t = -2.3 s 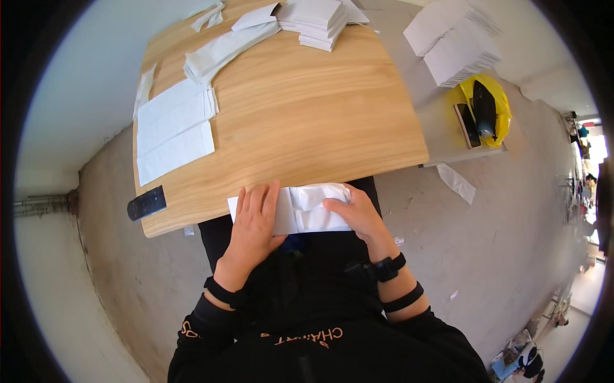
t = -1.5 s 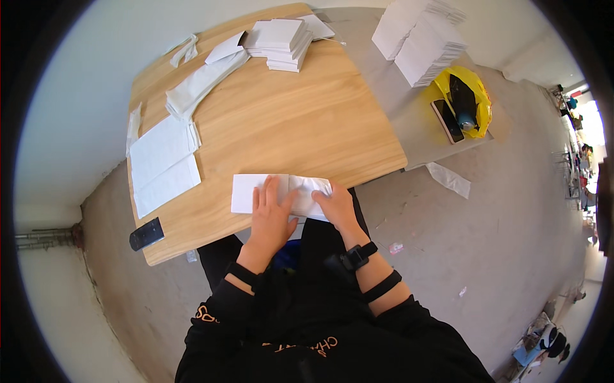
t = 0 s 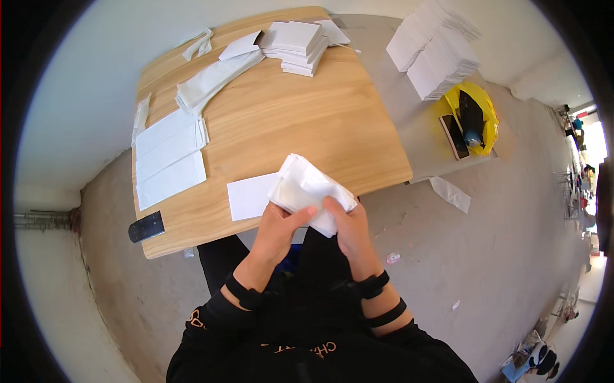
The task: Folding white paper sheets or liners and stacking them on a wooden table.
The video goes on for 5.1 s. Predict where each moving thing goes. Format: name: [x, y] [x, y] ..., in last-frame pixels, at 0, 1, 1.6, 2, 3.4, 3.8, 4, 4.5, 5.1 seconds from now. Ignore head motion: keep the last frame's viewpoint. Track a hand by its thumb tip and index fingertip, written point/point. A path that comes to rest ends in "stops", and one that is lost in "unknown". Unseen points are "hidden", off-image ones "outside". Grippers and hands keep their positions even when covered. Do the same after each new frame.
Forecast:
folded white paper liners: [310, 192] [297, 223] [298, 238] [297, 242] [318, 203] [316, 204] [315, 211] [314, 211] [314, 205]
left hand: [310, 206]/[297, 180] [268, 218]/[275, 202] [276, 234]/[286, 231] [265, 234]/[283, 229] [271, 226]/[260, 184] stops
right hand: [326, 199]/[325, 187] [313, 224]/[310, 212] [316, 235]/[307, 226] [319, 237]/[303, 226] [333, 205]/[329, 196] [332, 208]/[330, 197] [328, 215]/[325, 203] [331, 212]/[321, 200] [332, 200]/[327, 191]

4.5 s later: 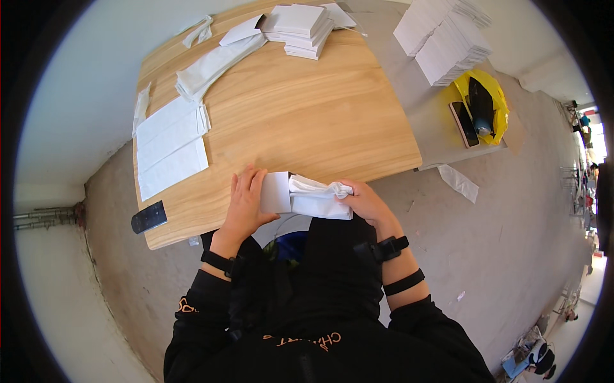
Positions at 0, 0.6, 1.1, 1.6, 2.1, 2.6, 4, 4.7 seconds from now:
folded white paper liners: [319, 198] [319, 191] [318, 192] [317, 191] [311, 192] [314, 191] [312, 189] [301, 196]
left hand: [274, 216]/[264, 171] [273, 217]/[265, 171] [285, 220]/[291, 185] [284, 216]/[281, 164] [280, 215]/[271, 171] [286, 219]/[288, 175] [281, 217]/[271, 173] [283, 207]/[262, 171]
right hand: [337, 199]/[327, 187] [337, 187]/[333, 177] [337, 184]/[339, 177] [337, 186]/[335, 177] [325, 187]/[321, 173] [328, 184]/[326, 175] [321, 184]/[314, 174] [307, 204]/[304, 185]

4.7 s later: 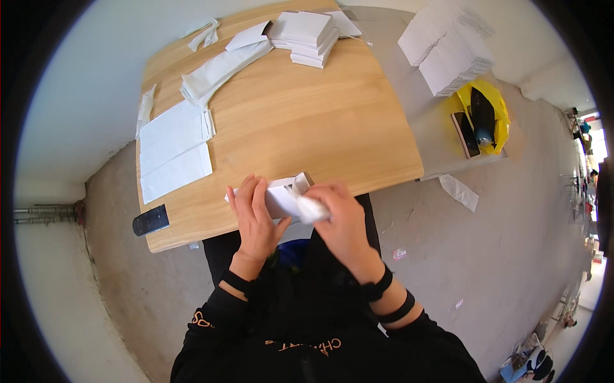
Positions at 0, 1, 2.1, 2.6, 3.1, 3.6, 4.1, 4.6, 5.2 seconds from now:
folded white paper liners: [306, 205] [310, 215] [324, 208] [324, 208] [322, 208] [322, 206] [318, 204] [324, 220] [316, 232]
small white cardboard box: [272, 198] [268, 202] [281, 210] [281, 210] [277, 210] [278, 207] [274, 207] [256, 201] [256, 201]
left hand: [287, 214]/[268, 179] [286, 216]/[259, 182] [289, 227]/[285, 183] [289, 228]/[284, 184] [286, 228]/[282, 185] [288, 224]/[288, 183] [286, 223]/[282, 182] [305, 237]/[283, 175] [310, 245]/[315, 219]
right hand: [311, 212]/[310, 194] [312, 229]/[310, 215] [331, 208]/[328, 190] [329, 208]/[330, 196] [331, 206]/[326, 195] [325, 207]/[323, 191] [327, 207]/[325, 188] [340, 221]/[335, 209] [331, 228]/[325, 217]

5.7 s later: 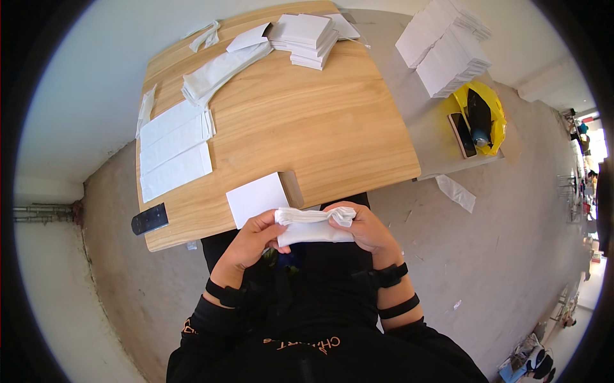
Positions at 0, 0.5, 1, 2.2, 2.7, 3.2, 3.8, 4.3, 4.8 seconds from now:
folded white paper liners: [314, 225] [321, 199] [317, 206] [314, 209] [319, 211] [308, 201] stops
small white cardboard box: [257, 199] [260, 198] [264, 210] [265, 211] [267, 213] [260, 198] [257, 198] [256, 199] [263, 197]
left hand: [286, 226]/[294, 219] [275, 219]/[260, 176] [277, 235]/[264, 189] [279, 233]/[262, 188] [273, 226]/[266, 188] [268, 221]/[268, 176] [287, 221]/[290, 189] [284, 222]/[287, 186] [267, 223]/[266, 173]
right hand: [329, 220]/[323, 211] [335, 202]/[331, 193] [332, 206]/[328, 195] [335, 211]/[328, 197] [332, 210]/[330, 199] [319, 200]/[321, 188] stops

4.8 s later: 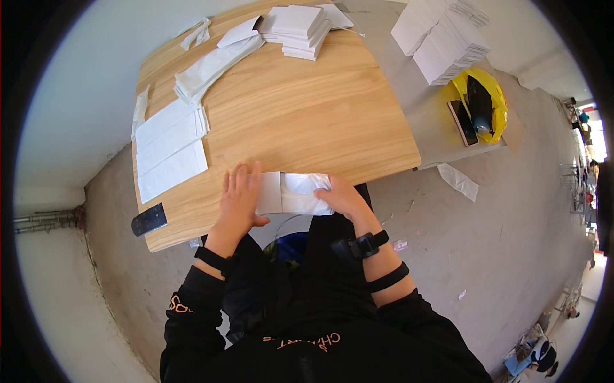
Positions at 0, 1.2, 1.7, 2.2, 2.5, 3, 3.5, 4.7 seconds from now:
folded white paper liners: [303, 193] [269, 231] [270, 206] [287, 195] [295, 193] [306, 193] [306, 193] [287, 194]
small white cardboard box: [259, 192] [237, 213] [247, 210] [266, 207] [270, 207] [279, 209] [278, 208] [269, 209]
left hand: [265, 219]/[262, 168] [259, 208]/[215, 200] [266, 216]/[219, 195] [276, 224]/[237, 187] [278, 226]/[242, 186] [276, 232]/[254, 186] [275, 229]/[251, 186] [271, 227]/[240, 191]
right hand: [316, 191]/[316, 181] [286, 231]/[280, 213] [285, 218]/[290, 203] [298, 196]/[305, 188] [304, 190]/[312, 182] [298, 196]/[314, 175] [304, 213]/[314, 195] [290, 203]/[298, 199]

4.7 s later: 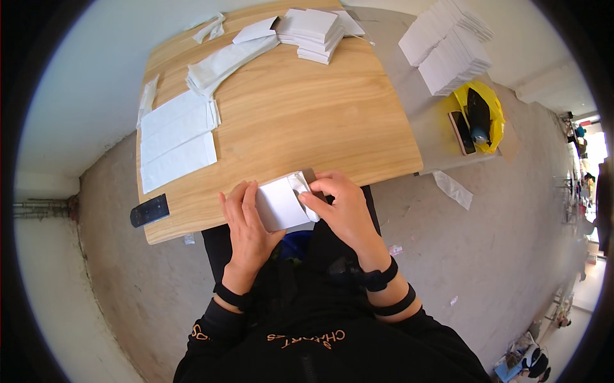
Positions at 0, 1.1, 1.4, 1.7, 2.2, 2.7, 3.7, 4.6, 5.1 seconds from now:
folded white paper liners: [299, 189] [281, 176] [278, 174] [273, 173] [277, 176] [276, 180] hidden hidden hidden
small white cardboard box: [280, 203] [278, 183] [276, 179] [274, 175] [277, 179] [276, 181] [271, 192] [274, 188] [272, 184]
left hand: [280, 223]/[254, 183] [294, 201]/[252, 167] [260, 176]/[263, 169] [254, 174]/[262, 169] [246, 177]/[258, 170] [257, 186]/[262, 173] [268, 195]/[264, 184] [262, 187]/[262, 179] [252, 182]/[256, 172]
right hand: [303, 197]/[310, 194] [297, 190]/[303, 166] [286, 179]/[286, 160] [287, 167]/[284, 156] [300, 163]/[285, 153] [294, 173]/[282, 162] [292, 177]/[287, 179] [284, 183]/[281, 175] [284, 176]/[280, 168]

